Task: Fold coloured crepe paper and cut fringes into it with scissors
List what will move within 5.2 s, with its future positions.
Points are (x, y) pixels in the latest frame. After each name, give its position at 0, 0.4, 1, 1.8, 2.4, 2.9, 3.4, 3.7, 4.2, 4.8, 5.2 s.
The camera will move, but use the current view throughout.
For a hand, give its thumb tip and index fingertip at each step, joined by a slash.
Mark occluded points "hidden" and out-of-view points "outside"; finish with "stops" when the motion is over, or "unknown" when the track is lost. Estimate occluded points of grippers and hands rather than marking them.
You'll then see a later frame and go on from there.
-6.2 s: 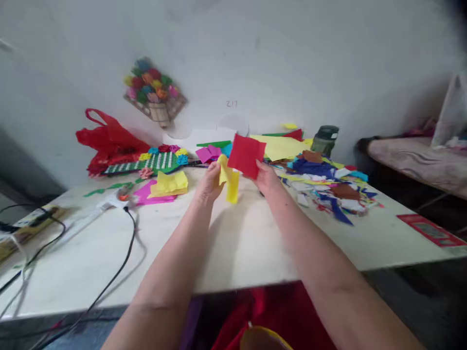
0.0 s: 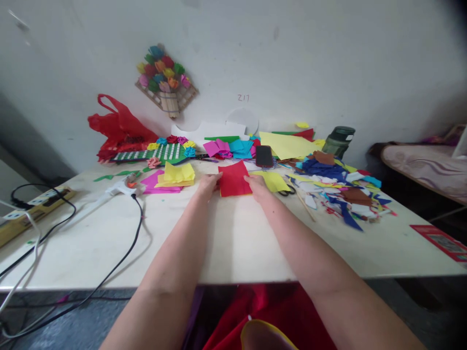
right hand: (243, 176)/(245, 178) (243, 180)/(245, 171) (244, 180)/(242, 168) (242, 182)/(238, 181) (240, 183)/(237, 181) (237, 185)/(237, 181) (242, 182)/(240, 179) (243, 181)/(239, 179) (242, 184)/(238, 181) stops

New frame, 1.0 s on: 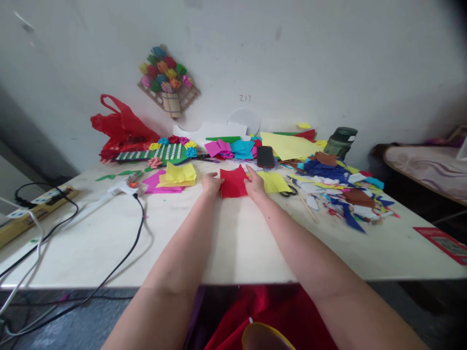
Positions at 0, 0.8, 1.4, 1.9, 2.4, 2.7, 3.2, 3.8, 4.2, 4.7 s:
right hand: (246, 181)/(244, 168) (243, 182)/(239, 181) (241, 183)/(238, 181) (239, 185)/(238, 182) (244, 182)/(242, 179) (244, 181)/(240, 180) (243, 184)/(240, 181) (243, 184)/(241, 183) stops

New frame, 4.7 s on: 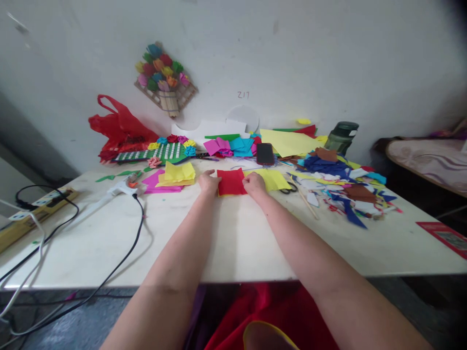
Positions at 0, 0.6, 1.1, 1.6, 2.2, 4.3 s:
left hand: (220, 178)/(214, 171) (220, 179)/(215, 171) (219, 179)/(213, 172) (224, 173)/(215, 179) (224, 180)/(217, 180) unknown
right hand: (246, 180)/(243, 183) (231, 183)/(229, 174) unknown

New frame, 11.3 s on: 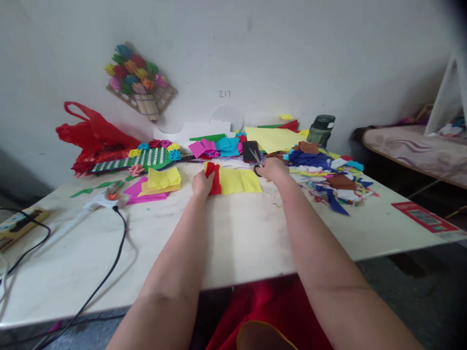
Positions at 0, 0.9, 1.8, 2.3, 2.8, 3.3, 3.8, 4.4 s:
red crepe paper square: (214, 179) (212, 179) (212, 178) (211, 177) (211, 177) (211, 177) (208, 174) (206, 173)
pale yellow crepe paper sheet: (239, 181) (239, 181) (225, 176) (220, 172) stops
black-handled scissors: (258, 162) (241, 175) (236, 168) (233, 163) (233, 164) (235, 181) (244, 184) (234, 186)
right hand: (255, 168)/(264, 169) (245, 181)/(245, 176) (243, 172)/(242, 167) (240, 169)/(238, 163) (237, 171)/(238, 165) (224, 182)/(233, 184) (241, 181)/(245, 192) (230, 178)/(233, 193)

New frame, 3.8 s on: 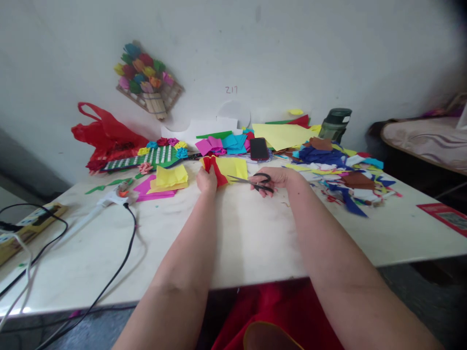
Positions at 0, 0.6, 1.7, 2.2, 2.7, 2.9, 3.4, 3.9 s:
black-handled scissors: (252, 182) (241, 184) (236, 181) stops
right hand: (249, 179)/(253, 190) (237, 176)/(240, 191) (231, 175)/(235, 186) (231, 175)/(234, 185) (230, 176)/(234, 185) (231, 176)/(233, 184) (230, 179)/(234, 185) (231, 175)/(233, 185)

